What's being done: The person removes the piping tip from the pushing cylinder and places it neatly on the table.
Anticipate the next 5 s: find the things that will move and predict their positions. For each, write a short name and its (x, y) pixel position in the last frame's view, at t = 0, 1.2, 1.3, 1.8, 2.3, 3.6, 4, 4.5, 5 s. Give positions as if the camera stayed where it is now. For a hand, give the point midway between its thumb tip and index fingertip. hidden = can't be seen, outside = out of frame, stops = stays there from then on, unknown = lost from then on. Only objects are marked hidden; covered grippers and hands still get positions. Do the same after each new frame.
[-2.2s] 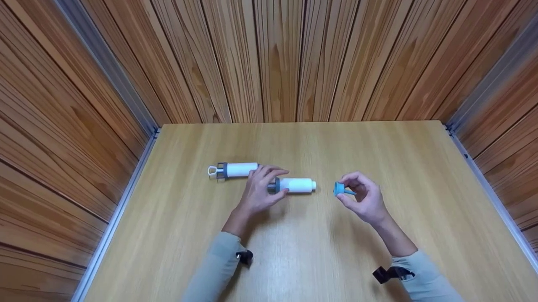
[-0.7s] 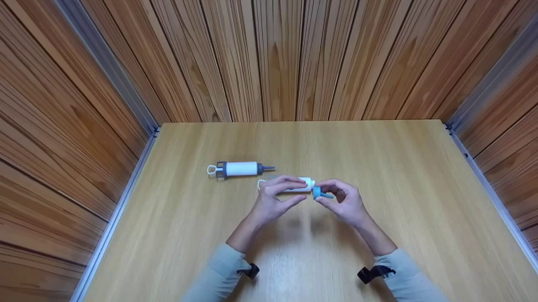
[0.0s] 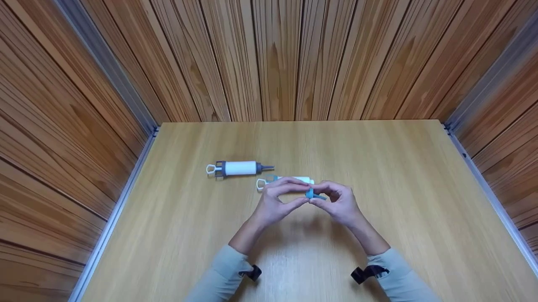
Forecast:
blue piping tip: (319, 197) (312, 191) (312, 192) (310, 192) (311, 193) (300, 194) (297, 190) (300, 192) (304, 192)
left hand: (313, 194) (303, 189) (302, 189) (303, 191) (305, 194) (307, 194) (304, 192) (307, 192) (309, 193)

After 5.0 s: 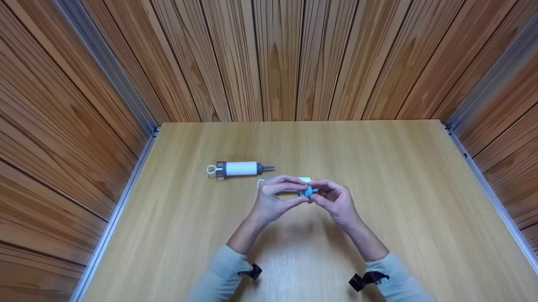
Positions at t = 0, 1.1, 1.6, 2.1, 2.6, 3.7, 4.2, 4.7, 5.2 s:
blue piping tip: (305, 192) (303, 191) (305, 189) (308, 187) (322, 180) (341, 176) (349, 177) (356, 180) (360, 182)
blue coupler ring: (308, 191) (313, 189) (320, 188) (329, 187) (346, 183) (376, 179) (385, 179) (391, 179) (393, 181)
left hand: (311, 194) (307, 191) (306, 190) (309, 186) (324, 180) (344, 175) (351, 176) (359, 178) (362, 179)
right hand: (312, 191) (318, 189) (325, 189) (333, 187) (350, 184) (380, 181) (390, 180) (396, 180) (397, 182)

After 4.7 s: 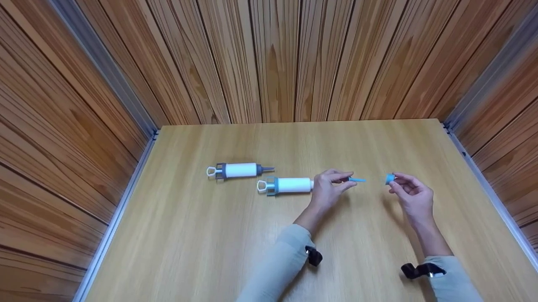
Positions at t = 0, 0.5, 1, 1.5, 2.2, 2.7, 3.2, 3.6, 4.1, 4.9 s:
left hand: (358, 178) (361, 179) (357, 182) (355, 184) (352, 184) (351, 184) (352, 184) (352, 184) (356, 176) (343, 165)

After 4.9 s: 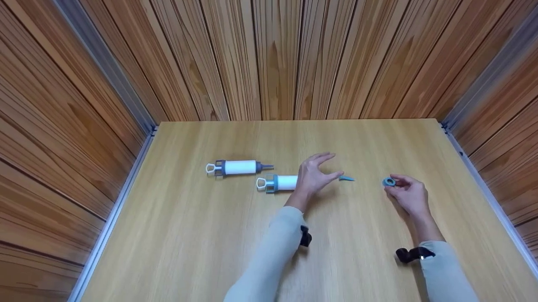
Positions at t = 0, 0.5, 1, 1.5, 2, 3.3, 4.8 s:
left hand: (342, 163) (321, 157) (298, 149) (273, 146) (259, 152) (242, 167) (241, 161)
right hand: (391, 182) (391, 182) (392, 181) (392, 177) (394, 167) (369, 158) (353, 166)

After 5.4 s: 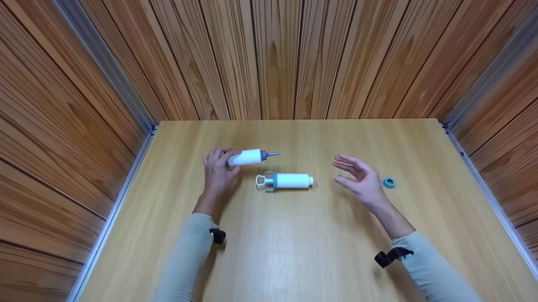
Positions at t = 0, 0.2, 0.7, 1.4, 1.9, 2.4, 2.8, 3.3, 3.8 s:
white icing syringe with gray fittings: (244, 158) (245, 157) (255, 159) (274, 163) (289, 169) (295, 171) (295, 171) (297, 174) (298, 178)
left hand: (245, 159) (246, 158) (255, 160) (275, 164) (290, 170) (296, 172) (297, 173) (299, 176) (301, 180)
right hand: (342, 168) (337, 171) (332, 171) (327, 169) (322, 170) (320, 174) (321, 176) (324, 177) (323, 180)

